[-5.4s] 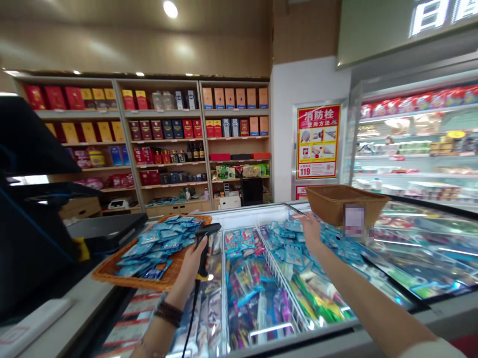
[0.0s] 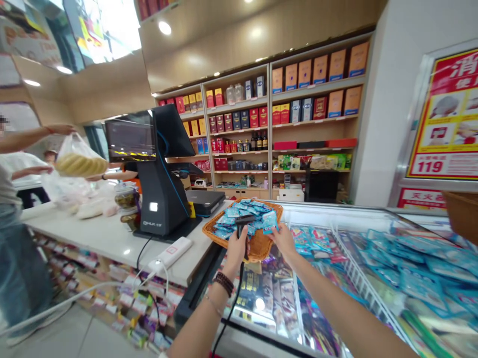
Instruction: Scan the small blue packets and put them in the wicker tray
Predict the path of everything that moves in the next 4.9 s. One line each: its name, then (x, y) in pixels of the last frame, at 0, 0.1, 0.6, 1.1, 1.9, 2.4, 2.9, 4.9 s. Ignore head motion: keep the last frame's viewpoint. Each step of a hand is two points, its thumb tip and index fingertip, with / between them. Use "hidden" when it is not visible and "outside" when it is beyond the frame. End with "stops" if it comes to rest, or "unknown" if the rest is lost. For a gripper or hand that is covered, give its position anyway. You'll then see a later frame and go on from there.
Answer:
black handheld barcode scanner: (243, 225) (251, 227) (289, 233) (295, 233) (304, 231) (283, 217) (233, 222) (315, 249)
small blue packet: (270, 226) (278, 224) (310, 230) (315, 233) hidden hidden hidden hidden
left hand: (252, 219)/(246, 237) (260, 222)/(253, 238) (300, 230)/(290, 248) (309, 232)/(297, 251) (316, 231)/(304, 247) (293, 216)/(284, 231) (238, 214)/(235, 232) (327, 252)/(316, 266)
right hand: (267, 226)/(273, 229) (276, 227)/(283, 230) (310, 233)/(314, 236) (317, 237)/(320, 238) unknown

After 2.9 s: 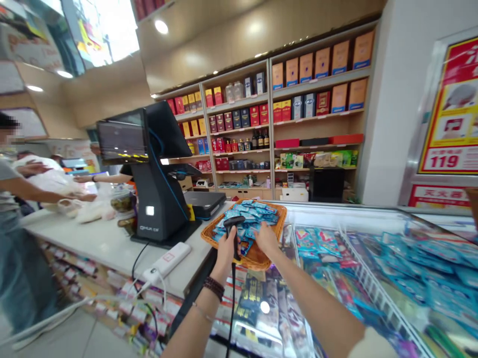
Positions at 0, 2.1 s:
black handheld barcode scanner: (232, 227) (324, 257)
left hand: (238, 218)/(236, 237) (338, 261)/(325, 275)
right hand: (254, 230)/(257, 225) (345, 256)/(342, 259)

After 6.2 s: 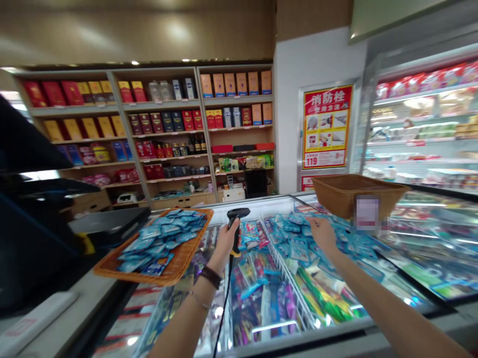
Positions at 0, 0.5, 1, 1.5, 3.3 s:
black handheld barcode scanner: (235, 220) (156, 230) (144, 238) (142, 239) (151, 239)
left hand: (243, 214)/(237, 229) (165, 221)/(162, 240) (147, 232)/(153, 251) (149, 233)/(154, 251) (164, 226)/(160, 247)
right hand: (305, 217)/(300, 220) (214, 223)/(212, 221) (197, 228)/(200, 209) unknown

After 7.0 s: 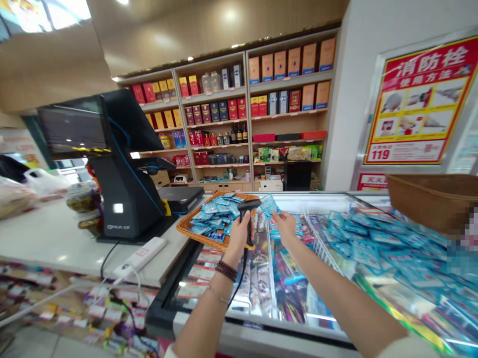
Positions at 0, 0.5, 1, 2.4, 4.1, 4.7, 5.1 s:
black handheld barcode scanner: (246, 211) (265, 218) (277, 223) (215, 209) (277, 216) (209, 209) (209, 212)
small blue packet: hidden (291, 217) (339, 222) hidden hidden hidden hidden
small blue packet: hidden hidden hidden (244, 205) (328, 225) hidden hidden
left hand: (254, 204)/(249, 222) (275, 214)/(266, 231) (287, 217)/(277, 235) (223, 204)/(221, 220) (286, 211)/(276, 227) (216, 202)/(214, 220) (214, 203)/(215, 220)

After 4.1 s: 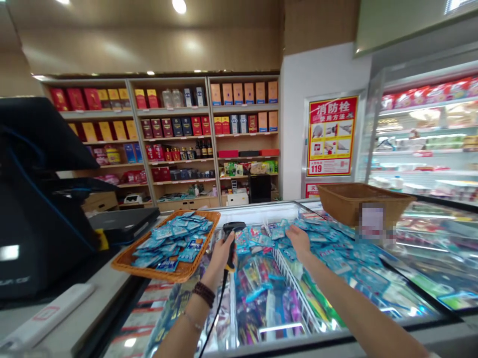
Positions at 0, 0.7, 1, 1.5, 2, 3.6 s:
black handheld barcode scanner: (232, 232) (158, 235) (159, 238) (166, 236) (197, 237) (221, 224)
small blue packet: hidden hidden (192, 255) (202, 231) (229, 227) hidden
left hand: (239, 226)/(232, 243) (166, 226)/(164, 246) (165, 227)/(166, 246) (174, 225)/(172, 243) (206, 231)/(199, 253) (223, 217)/(218, 234)
right hand: (282, 227)/(284, 226) (200, 239)/(198, 229) (193, 256)/(194, 249) (203, 227)/(206, 229) (230, 226)/(233, 226) (267, 218)/(269, 212)

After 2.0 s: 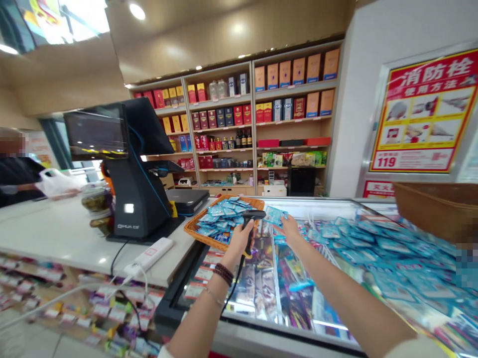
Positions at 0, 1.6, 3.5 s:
black handheld barcode scanner: (251, 219) (273, 210) (263, 223)
left hand: (260, 215)/(252, 233) (276, 204)/(269, 219) (272, 219)/(263, 237)
right hand: (277, 215)/(279, 215) (320, 212)/(322, 207) (279, 228)/(282, 213)

